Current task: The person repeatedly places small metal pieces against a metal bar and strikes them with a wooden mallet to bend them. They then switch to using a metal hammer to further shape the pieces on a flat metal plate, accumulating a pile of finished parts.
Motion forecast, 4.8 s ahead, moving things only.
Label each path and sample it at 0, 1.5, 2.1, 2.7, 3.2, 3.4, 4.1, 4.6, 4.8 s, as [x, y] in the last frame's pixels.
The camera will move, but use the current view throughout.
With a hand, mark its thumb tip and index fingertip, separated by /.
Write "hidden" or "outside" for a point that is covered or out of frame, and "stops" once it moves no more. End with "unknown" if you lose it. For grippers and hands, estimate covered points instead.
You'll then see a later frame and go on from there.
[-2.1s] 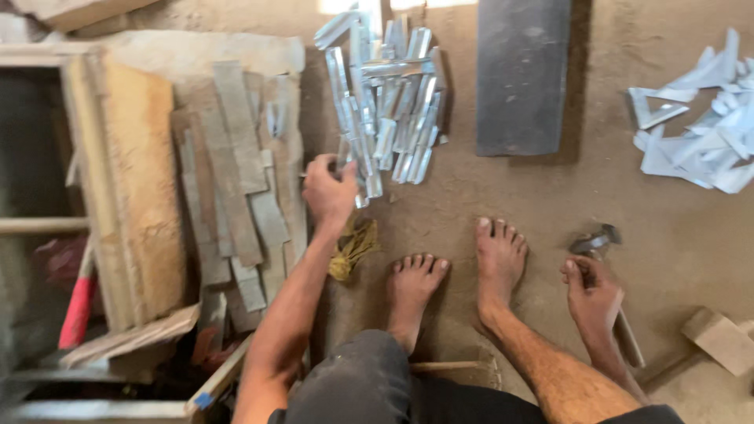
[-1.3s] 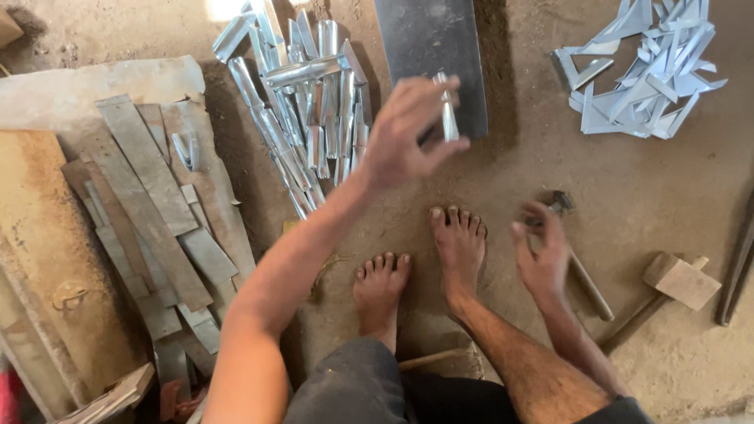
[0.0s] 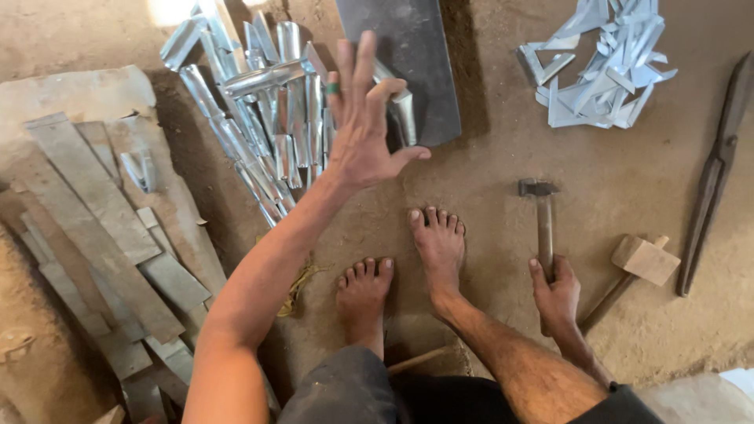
metal hammer with wooden handle: [544, 236] [418, 120] [436, 161] [495, 163] [452, 153] [429, 117] [465, 157] [445, 172] [463, 176]
small folded sheet-metal piece: [401, 106] [395, 107] [404, 102] [398, 108] [396, 110] [397, 116] [387, 158] [377, 146] [366, 180]
left hand: [437, 161]/[404, 71] [417, 167]/[385, 53] [402, 169]/[382, 56] [431, 131]/[377, 41] [405, 170]/[378, 67] [404, 169]/[364, 60] [419, 190]/[400, 155] [401, 164]/[369, 112] [388, 184]/[367, 146]
right hand: [533, 261]/[541, 265] [488, 174]/[491, 129] [491, 200]/[493, 176] [520, 214]/[536, 192] [485, 200]/[488, 172] [484, 178]/[488, 141] [502, 216]/[507, 180] [485, 219]/[481, 185] [502, 229]/[508, 199]

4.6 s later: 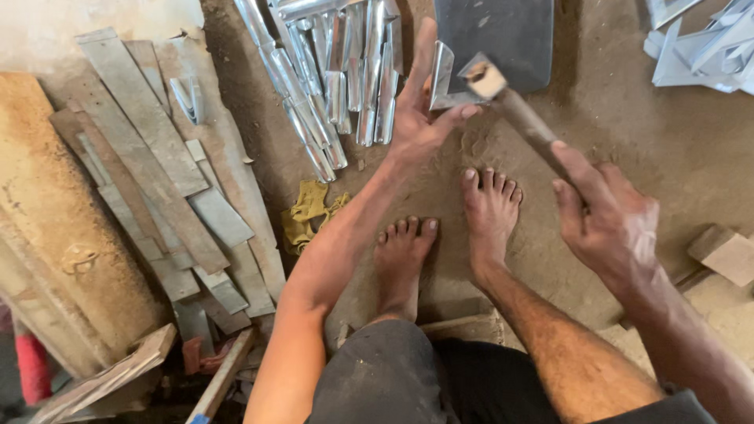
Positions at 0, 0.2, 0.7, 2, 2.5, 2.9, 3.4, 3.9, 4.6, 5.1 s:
metal hammer with wooden handle: [527, 124] [552, 131] [510, 177] [497, 185] [561, 268] [561, 268] [561, 268] [509, 186] [515, 149] [502, 140]
small folded sheet-metal piece: [443, 87] [425, 128] [445, 90] outside stops
small folded sheet-metal piece: [309, 6] [309, 6] [309, 6] outside [470, 123] [470, 122] [503, 160] [462, 148] [450, 77] [451, 68]
left hand: [466, 113]/[438, 45] [448, 135]/[429, 88] [470, 124]/[438, 62] [317, 13]/outside [433, 113]/[452, 74] [449, 75]/[472, 71] [480, 206]/[516, 112] [462, 169]/[433, 101] [464, 115]/[438, 30] [461, 110]/[440, 34]
right hand: [554, 185]/[559, 144] [576, 199]/[595, 164] [551, 229]/[558, 200] [521, 216]/[524, 197] [480, 154]/[493, 117] [482, 161]/[504, 135] [497, 181]/[487, 196] [497, 204]/[519, 175] [533, 196]/[552, 161] [528, 180]/[539, 149]

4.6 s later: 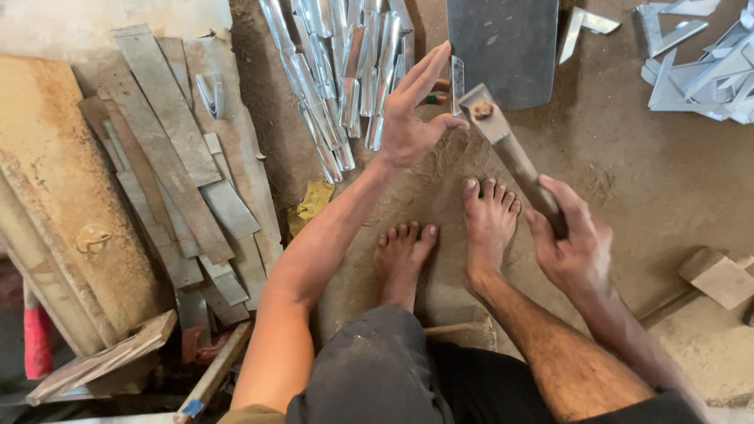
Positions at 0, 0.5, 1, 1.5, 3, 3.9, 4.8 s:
metal hammer with wooden handle: [514, 159] [503, 150] [511, 132] [526, 134] [605, 116] [549, 55] [620, 133]
small folded sheet-metal piece: [457, 92] [459, 84] [460, 100] [463, 103] [500, 49] [485, 58] [499, 51]
left hand: [468, 128]/[448, 48] [466, 124]/[450, 51] [469, 126]/[452, 50] [474, 133]/[451, 48] [487, 135]/outside [484, 131]/outside [531, 70]/outside
right hand: [530, 208]/[549, 176] [526, 193]/[537, 164] [535, 187]/[545, 155] [546, 188]/[555, 160] [611, 196]/[642, 146] [568, 142]/[587, 101] [605, 192]/[637, 175]

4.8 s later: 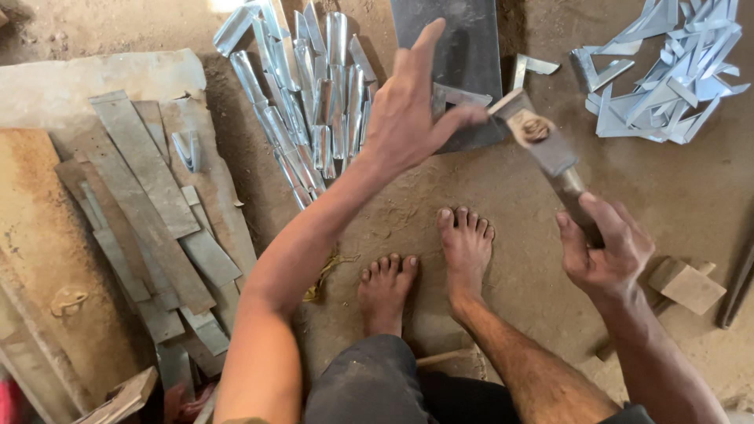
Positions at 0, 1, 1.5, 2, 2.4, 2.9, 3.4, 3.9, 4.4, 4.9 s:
metal hammer with wooden handle: [560, 171] [475, 118] [503, 117] [444, 202] [447, 183] [490, 190] [445, 211] [479, 199] [450, 237] [504, 301]
small folded sheet-metal piece: [454, 97] [447, 103] [438, 104] [423, 126] [422, 126] [421, 145] [421, 136] [411, 135] [440, 137] [608, 98]
small folded sheet-metal piece: [319, 100] [319, 100] [319, 100] [319, 100] [319, 100] [319, 100] [319, 100] [319, 100] [319, 100] [324, 119]
left hand: [483, 113]/[436, 24] [440, 170]/[437, 44] [435, 167]/[431, 67] [432, 162]/[410, 108] [437, 157]/[407, 99] [443, 164]/[427, 123] [443, 173]/[428, 111] [423, 165]/[393, 109] [415, 134]/[430, 105] [325, 154]/[297, 130]
right hand: [566, 216]/[589, 200] [521, 171]/[538, 127] [535, 180]/[548, 134] [509, 244]/[507, 214] [505, 224]/[496, 191] [524, 241]/[533, 209] [501, 241]/[495, 216] [521, 236]/[528, 208] [479, 264]/[479, 239] [493, 249]/[492, 231]

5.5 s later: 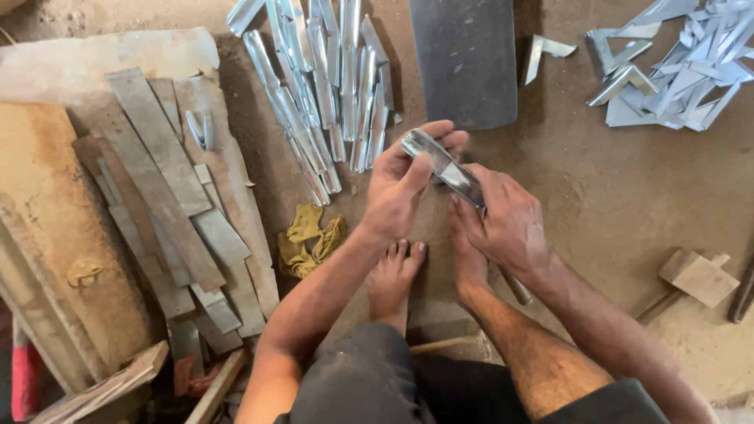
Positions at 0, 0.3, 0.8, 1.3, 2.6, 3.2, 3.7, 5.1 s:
metal hammer with wooden handle: [516, 286] [516, 286] [516, 286] [492, 218] [559, 215] [559, 203] [580, 107] [545, 116]
small folded sheet-metal piece: [443, 166] [447, 169] [468, 197] [439, 132] [460, 40] [466, 102] [470, 119] [457, 92]
left hand: [428, 159]/[446, 123] [446, 141]/[460, 140] [464, 234]/[477, 163] [450, 151]/[418, 82] [475, 67]/outside [480, 145]/[478, 69] [479, 158]/[478, 89] [456, 152]/[452, 19]
right hand: [454, 196]/[463, 163] [460, 200]/[472, 183] [470, 216]/[459, 224] [511, 256]/[524, 242] [534, 237]/[555, 223] [551, 237]/[576, 203] [569, 172]/[586, 116] [547, 180]/[564, 138]

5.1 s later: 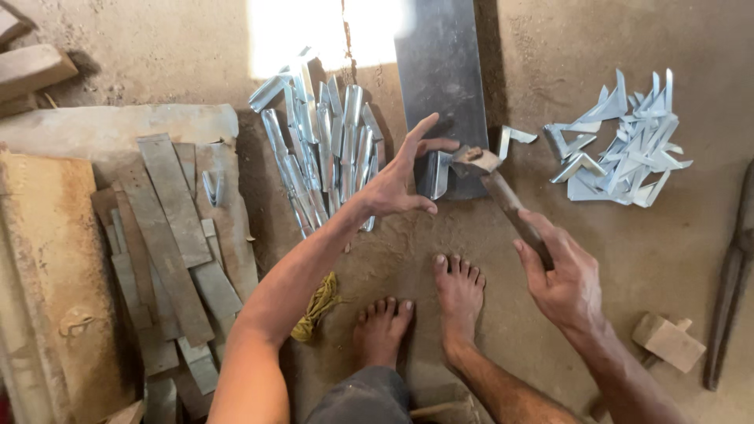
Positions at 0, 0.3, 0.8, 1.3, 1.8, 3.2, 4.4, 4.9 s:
metal hammer with wooden handle: [507, 200] [482, 185] [499, 218] [518, 219] [498, 199] [511, 206] [474, 219] [467, 259]
small folded sheet-metal piece: [439, 172] [439, 175] [437, 174] [446, 167] [440, 173] [413, 201] [418, 193] [419, 194]
left hand: [439, 221]/[435, 117] [440, 222]/[441, 123] [437, 219]/[438, 115] [439, 199]/[438, 108] [445, 220]/[428, 124] [443, 248]/[425, 207] [432, 217]/[404, 167] [442, 224]/[416, 170]
right hand: [517, 248]/[528, 214] [502, 232]/[504, 199] [504, 249]/[518, 228] [530, 245]/[539, 231] [518, 228]/[523, 215] [522, 251]/[531, 227] [497, 261]/[490, 233] [496, 294]/[493, 274]

